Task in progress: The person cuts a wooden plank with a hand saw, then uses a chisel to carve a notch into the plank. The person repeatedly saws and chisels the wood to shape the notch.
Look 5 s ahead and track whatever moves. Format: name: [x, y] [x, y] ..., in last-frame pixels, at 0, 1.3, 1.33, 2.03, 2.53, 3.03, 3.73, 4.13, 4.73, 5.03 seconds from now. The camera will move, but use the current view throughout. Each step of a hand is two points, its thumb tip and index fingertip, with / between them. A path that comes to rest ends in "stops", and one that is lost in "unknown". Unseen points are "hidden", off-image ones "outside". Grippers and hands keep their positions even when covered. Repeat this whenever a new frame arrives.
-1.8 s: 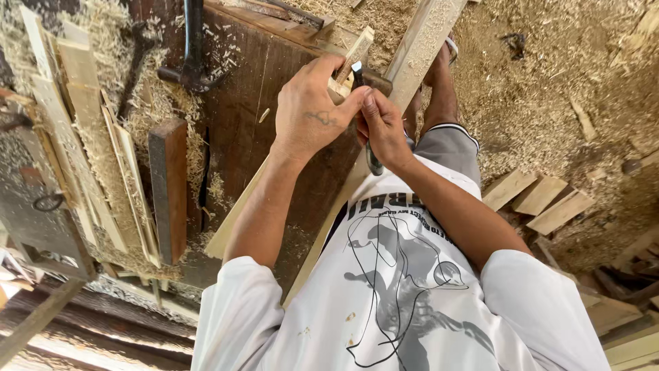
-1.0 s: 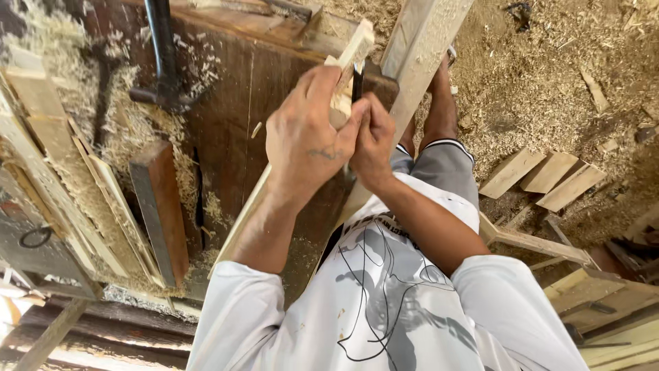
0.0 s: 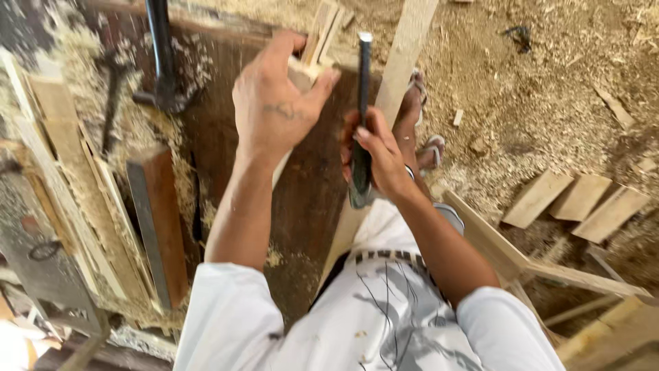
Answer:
chisel with green handle: [362, 122] [417, 54] [446, 44] [335, 103] [502, 61] [416, 162] [407, 173] [397, 180] outside [428, 161]
pale wooden plank with tenon ends: [283, 144] [282, 145] [281, 135] [287, 127] [286, 134] [281, 164] [278, 171] [276, 165] [288, 174] [280, 171]
left hand: [334, 76]/[308, 49] [328, 91]/[308, 55] [327, 88]/[307, 53] [338, 84]/[308, 51] [337, 96]/[305, 39] [361, 146]/[319, 81] [380, 148]/[331, 79] [377, 145]/[328, 76] [386, 133]/[341, 75] [378, 138]/[334, 73]
right hand: [367, 122]/[354, 110] [408, 82]/[417, 73] [431, 71]/[446, 59] [341, 133]/[329, 132] [522, 47]/[500, 39] [425, 187]/[419, 149] [405, 189]/[417, 151] [393, 191]/[407, 155] outside [434, 178]/[441, 135]

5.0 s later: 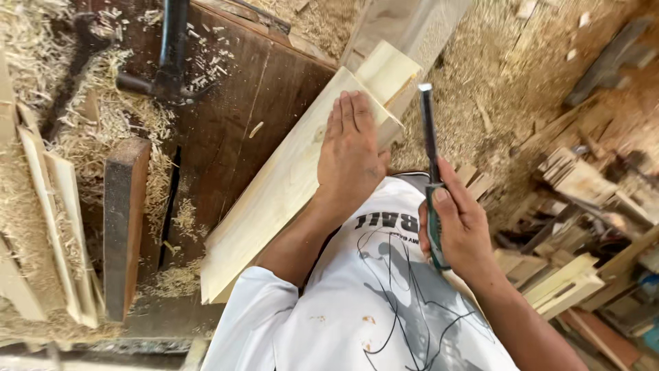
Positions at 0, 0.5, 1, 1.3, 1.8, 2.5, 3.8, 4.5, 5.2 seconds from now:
chisel with green handle: [432, 177] [416, 182] [651, 46] [518, 61] outside outside [257, 249] [234, 252] [250, 216]
pale wooden plank with tenon ends: [293, 175] [307, 168] [308, 179] [302, 177] [277, 171] [299, 163] [303, 151] [304, 169] [316, 185]
left hand: [385, 152]/[357, 94] [392, 163]/[362, 100] [403, 147]/[376, 107] [388, 154]/[359, 95] [360, 126]/[321, 103] [326, 150]/[307, 154] [312, 144]/[302, 143] [312, 161]/[305, 169] [318, 180]/[311, 178]
right hand: [441, 193]/[440, 158] [422, 199]/[423, 165] outside [494, 75]/[502, 75] [386, 11]/outside outside [265, 259]/[258, 240] [244, 265]/[242, 238] [262, 221]/[268, 219]

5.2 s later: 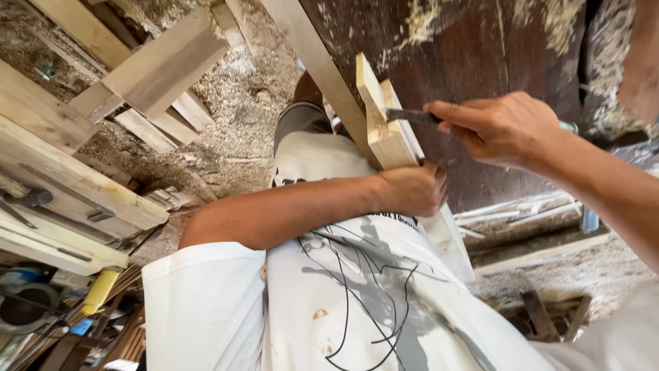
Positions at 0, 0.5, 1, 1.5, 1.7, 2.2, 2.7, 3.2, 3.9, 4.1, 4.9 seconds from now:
chisel with green handle: [458, 118] [447, 120] [437, 128] [408, 130] [430, 136] [410, 99] [437, 144] [392, 115] [396, 61] [471, 94] [390, 221]
pale wooden plank with tenon ends: [414, 175] [411, 176] [412, 179] [408, 181] [411, 180] [409, 177] [410, 175] [409, 183] [418, 175] [419, 174] [443, 172]
left hand: [433, 199]/[430, 185] [424, 200]/[420, 184] [418, 200]/[415, 186] [419, 201]/[419, 188] [417, 199]/[415, 187] [428, 199]/[421, 187] [431, 204]/[426, 190] [428, 198]/[428, 187] [435, 201]/[428, 193] [443, 194]/[438, 186] [452, 188]/[451, 185]
right hand: [443, 126]/[425, 110] [432, 131]/[417, 110] [424, 139]/[413, 114] [405, 132]/[397, 110] [417, 141]/[409, 120] [409, 103]/[402, 78] [426, 149]/[418, 126] [390, 123]/[383, 99] [400, 75]/[401, 47] [468, 98]/[464, 63] [373, 240]/[405, 202]

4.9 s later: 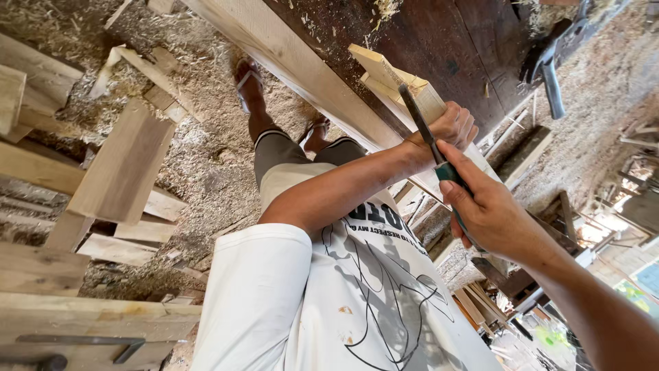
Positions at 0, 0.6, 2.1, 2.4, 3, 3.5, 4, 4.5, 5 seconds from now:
chisel with green handle: [440, 163] [451, 147] [452, 122] [416, 106] [441, 133] [414, 122] [430, 135] [415, 119] [399, 151]
pale wooden plank with tenon ends: [438, 118] [437, 121] [433, 128] [434, 125] [430, 126] [425, 127] [423, 122] [429, 127] [437, 139]
left hand: [452, 128]/[450, 125] [449, 140]/[456, 127] [447, 137]/[439, 139] [452, 123]/[451, 118] [459, 128]/[449, 129] [458, 135]/[452, 132] [430, 102]/[429, 111] [445, 130]/[441, 132] [431, 130]/[438, 120]
right hand: [438, 184]/[439, 143] [454, 167]/[448, 132] [461, 145]/[448, 110] [424, 121]/[403, 89] [446, 153]/[434, 121] [421, 139]/[406, 109] [437, 154]/[426, 119] [405, 115]/[403, 74] [408, 180]/[401, 141]

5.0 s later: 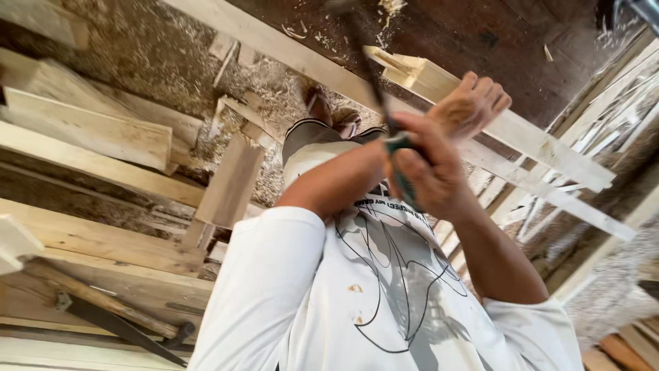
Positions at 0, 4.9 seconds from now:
chisel with green handle: [392, 129] [315, 170]
right hand: [406, 156]/[393, 119] [306, 163]/[325, 177]

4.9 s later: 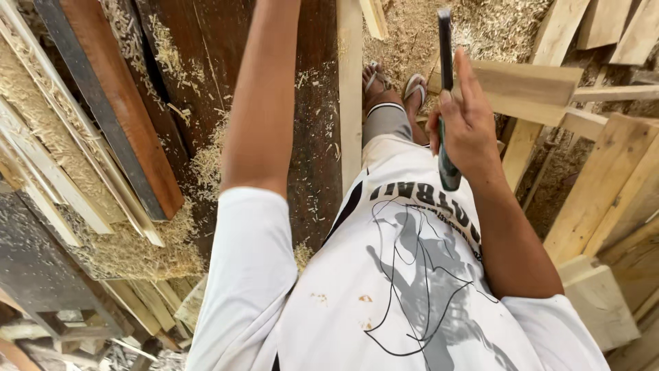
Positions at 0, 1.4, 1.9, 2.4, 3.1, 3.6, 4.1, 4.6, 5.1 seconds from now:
chisel with green handle: [448, 103] hidden hidden outside stops

